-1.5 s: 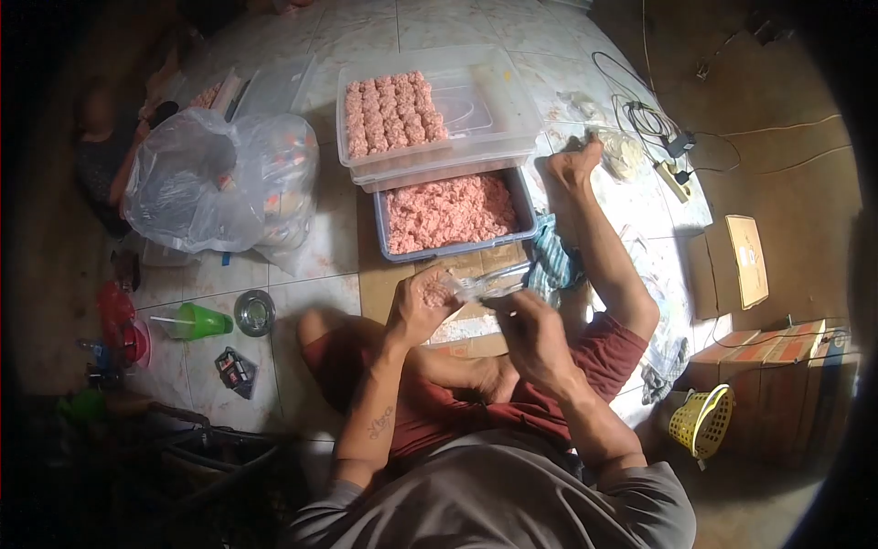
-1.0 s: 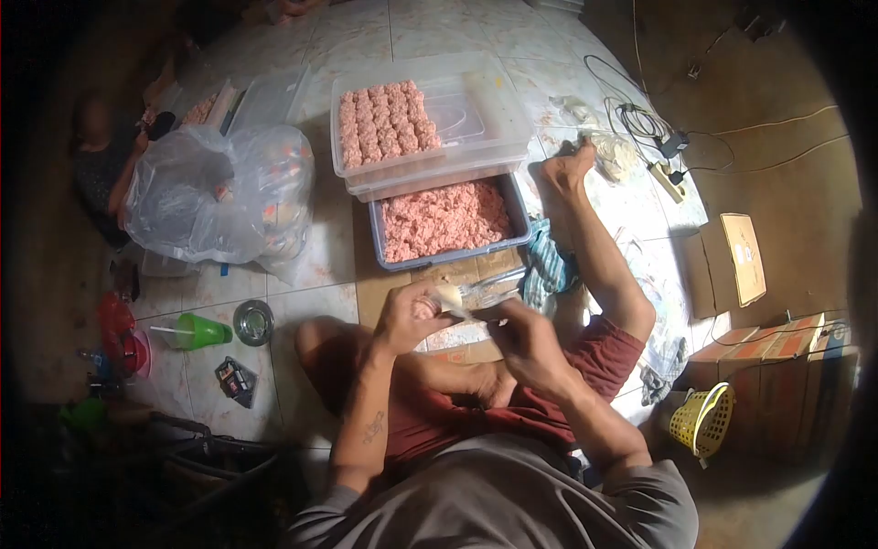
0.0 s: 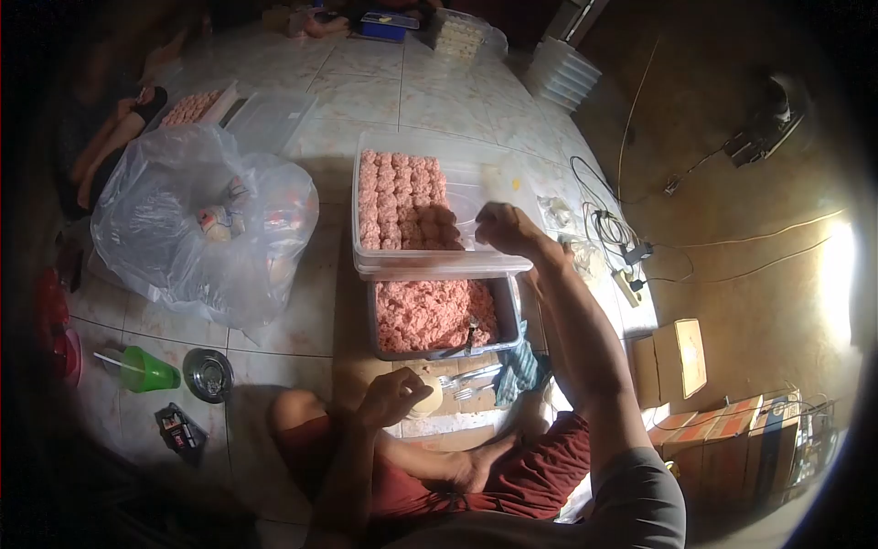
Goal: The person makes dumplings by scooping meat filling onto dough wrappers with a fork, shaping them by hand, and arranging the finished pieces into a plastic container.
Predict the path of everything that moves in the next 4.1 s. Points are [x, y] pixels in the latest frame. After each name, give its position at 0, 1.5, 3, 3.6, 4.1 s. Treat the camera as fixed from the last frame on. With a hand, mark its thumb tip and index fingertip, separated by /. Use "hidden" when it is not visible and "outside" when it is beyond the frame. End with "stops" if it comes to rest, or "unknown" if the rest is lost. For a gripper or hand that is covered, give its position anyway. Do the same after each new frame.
metal fork: [473, 334] [506, 333] [447, 373] [476, 319] [451, 334]
dumpling with round wrapper: hidden [425, 389] [427, 393] [437, 411] [431, 406]
left hand: [429, 391]/[417, 387] [434, 404]/[425, 397] [422, 403]/[418, 364] [436, 395]/[455, 381] [445, 393]/[448, 397]
right hand: [481, 224]/[478, 220] [512, 332]/[517, 333] [461, 378]/[455, 373] [489, 314]/[488, 311] [468, 326]/[465, 330]

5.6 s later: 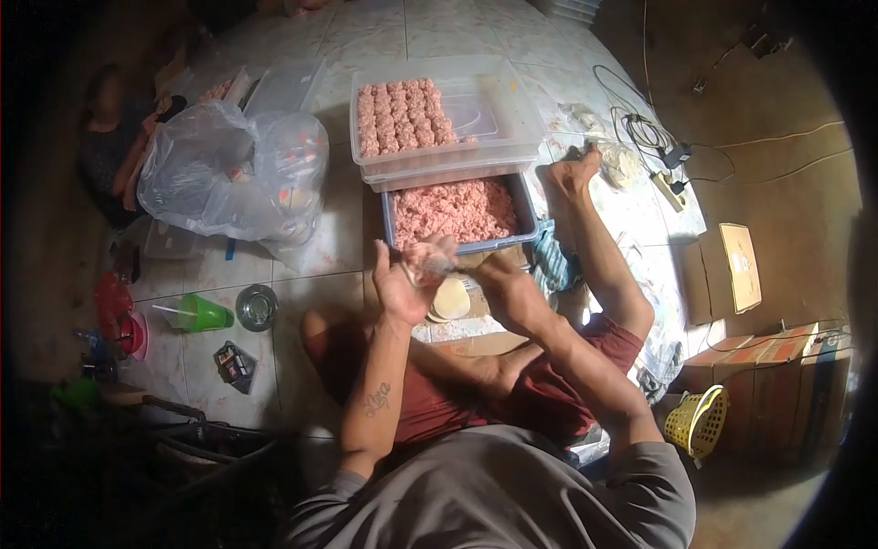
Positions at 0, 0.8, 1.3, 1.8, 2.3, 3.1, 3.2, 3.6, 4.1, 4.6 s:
metal fork: [456, 269] [482, 234] [471, 279] [484, 265] [483, 279] [486, 297] [471, 297] [469, 304] [479, 307] [489, 233]
dumpling with round wrapper: [427, 264] [443, 276] [434, 264] [471, 295] [425, 267] [429, 287] [444, 287] [436, 284] [420, 279] [432, 285]
left hand: [376, 240]/[428, 232] [413, 239]/[460, 244] [394, 238]/[448, 231] [431, 258]/[473, 252] [458, 272]/[448, 264] [463, 291]/[438, 270] [473, 293]/[453, 274] [475, 296]/[448, 269] [452, 285]/[432, 270] [465, 306]/[448, 280]
right hand: [488, 291]/[471, 271] [506, 250]/[500, 241] [493, 295]/[486, 285] [477, 292]/[471, 283] [488, 296]/[475, 298] [493, 308]/[483, 305] [477, 319]/[466, 316] [481, 321]/[473, 317] [499, 316]/[494, 308] [498, 252]/[494, 257]

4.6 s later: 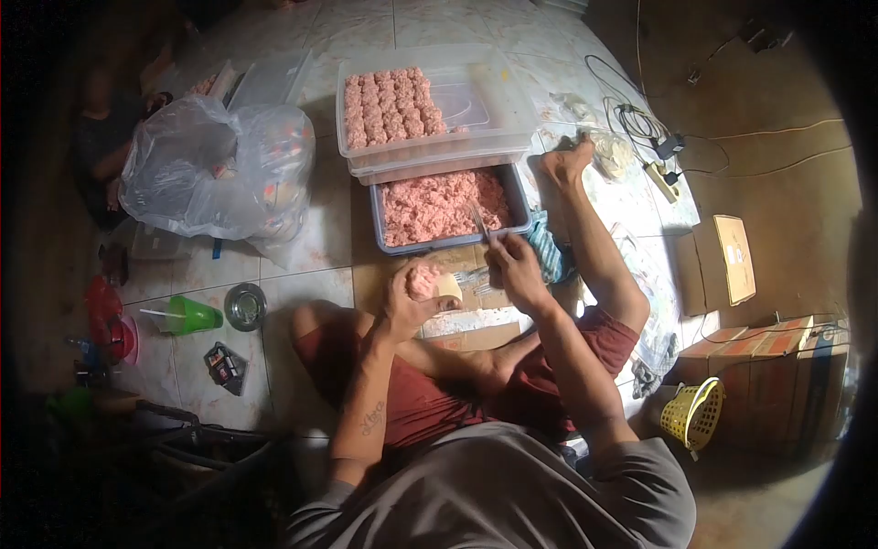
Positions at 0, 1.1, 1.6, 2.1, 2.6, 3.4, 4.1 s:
metal fork: [481, 226] [488, 283] [478, 291] [482, 294] [484, 293] [494, 209] [494, 209]
dumpling with round wrapper: [424, 281] [434, 286] [440, 285] [455, 281] [440, 291] [457, 250] [472, 127]
left hand: [458, 303]/[440, 275] [462, 293]/[448, 284] [474, 295]/[456, 277] [471, 288]/[450, 284] [461, 306]/[448, 289] [457, 246]/[467, 239] [451, 281]/[450, 280]
right hand: [492, 245]/[488, 251] [510, 298]/[505, 288] [502, 303]/[498, 299] [496, 310]/[492, 306] [497, 308]/[493, 304] [465, 249]/[462, 231] [458, 114]/[469, 125]

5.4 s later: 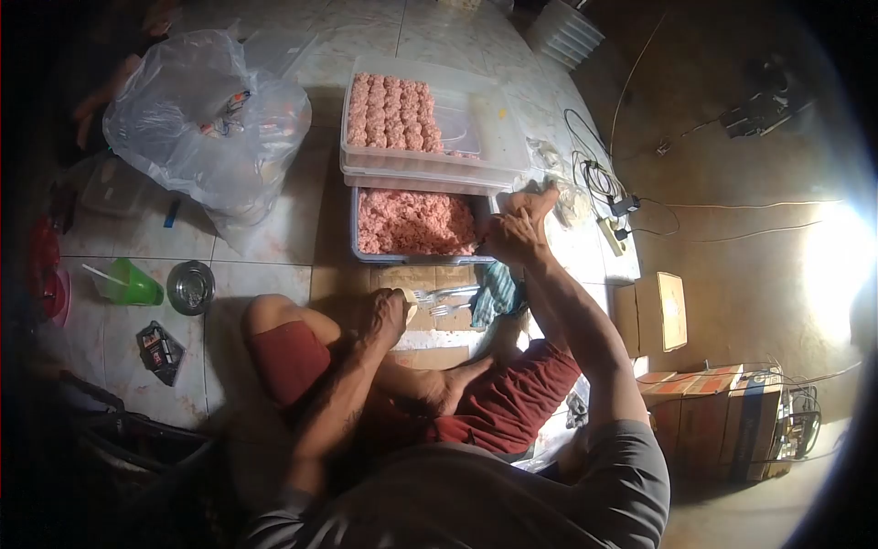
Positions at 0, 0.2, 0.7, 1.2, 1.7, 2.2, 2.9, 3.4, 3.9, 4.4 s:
metal fork: [473, 243] [464, 242] [466, 222] [478, 251] [451, 253] [425, 289] [426, 235] [416, 292] [400, 316] [424, 248]
dumpling with round wrapper: [406, 303] [406, 304] [428, 279] [428, 277] [436, 243] [395, 282] [393, 306] [394, 291] [386, 300] [377, 309]
left hand: [405, 306]/[399, 303] [408, 300]/[401, 297] [424, 272]/[429, 263] [399, 249]/[436, 253] [374, 218]/[427, 206] [354, 251]/[408, 258] [349, 273]/[397, 276] [350, 261]/[404, 263] [344, 274]/[384, 271] [345, 285]/[383, 288]
right hand: [485, 240]/[489, 241] [471, 242]/[475, 242] [477, 227]/[476, 219] [484, 258]/[485, 252] [467, 273]/[465, 266] [454, 299]/[445, 289] [445, 230]/[444, 230] [444, 306]/[432, 293] [429, 332]/[418, 320] [452, 255]/[448, 244]

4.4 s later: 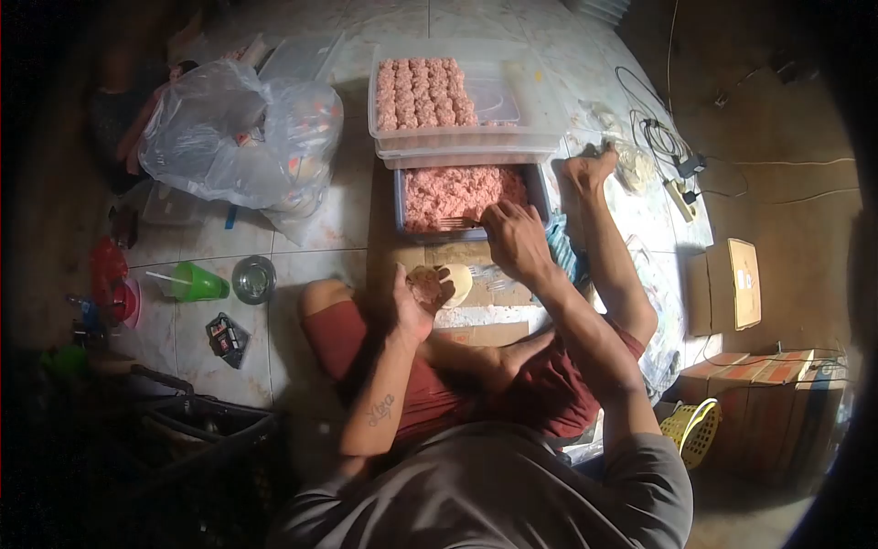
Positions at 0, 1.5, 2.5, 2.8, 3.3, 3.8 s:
metal fork: [465, 222] [473, 272] [480, 265] [477, 267] [518, 239] [539, 278]
dumpling with round wrapper: [427, 287] [443, 274] [421, 259] [434, 265] [425, 258] [420, 260]
left hand: [393, 265]/[433, 266] [393, 247]/[456, 243] [454, 263]/[442, 256] [465, 265]/[443, 262] [459, 246]/[435, 251] [461, 265]/[440, 248]
right hand: [492, 227]/[488, 216] [502, 283]/[482, 264] [486, 281]/[472, 282] [497, 274]/[490, 271] [531, 253]/[530, 248] [543, 289]/[533, 294]

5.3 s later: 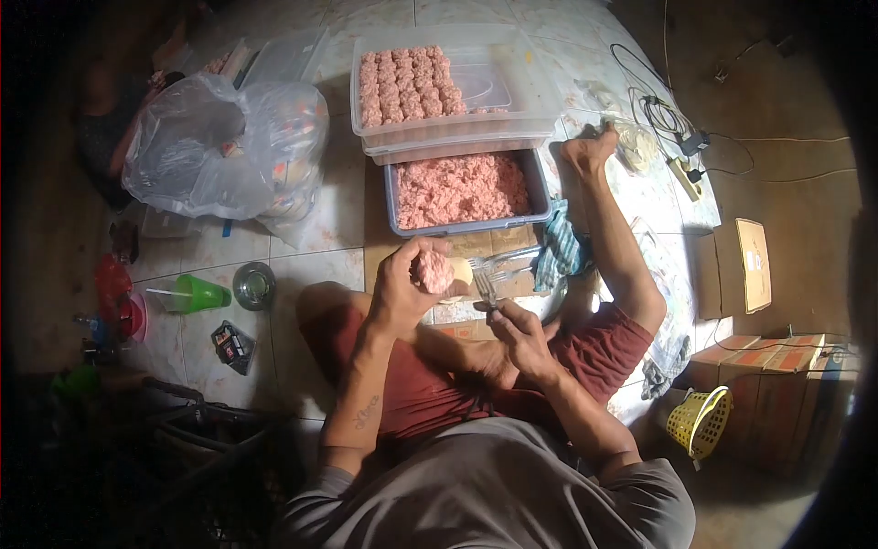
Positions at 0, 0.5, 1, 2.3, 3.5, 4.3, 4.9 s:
metal fork: [487, 291] [495, 295] [473, 285] [496, 278] [474, 289] [513, 276] [513, 249]
dumpling with round wrapper: [432, 272] [426, 274] [446, 282] [451, 284] [439, 286] [425, 288] [416, 293]
left hand: [469, 287]/[442, 247] [470, 291]/[443, 252] [492, 297]/[459, 278] [486, 298]/[463, 282] [469, 297]/[452, 285] [467, 303]/[451, 283] [444, 303]/[426, 299]
right hand: [493, 317]/[479, 311] [500, 317]/[488, 302] [478, 309]/[468, 299] [522, 300]/[521, 298] [505, 309]/[502, 305] [519, 293]/[518, 298] [533, 255]/[534, 252]

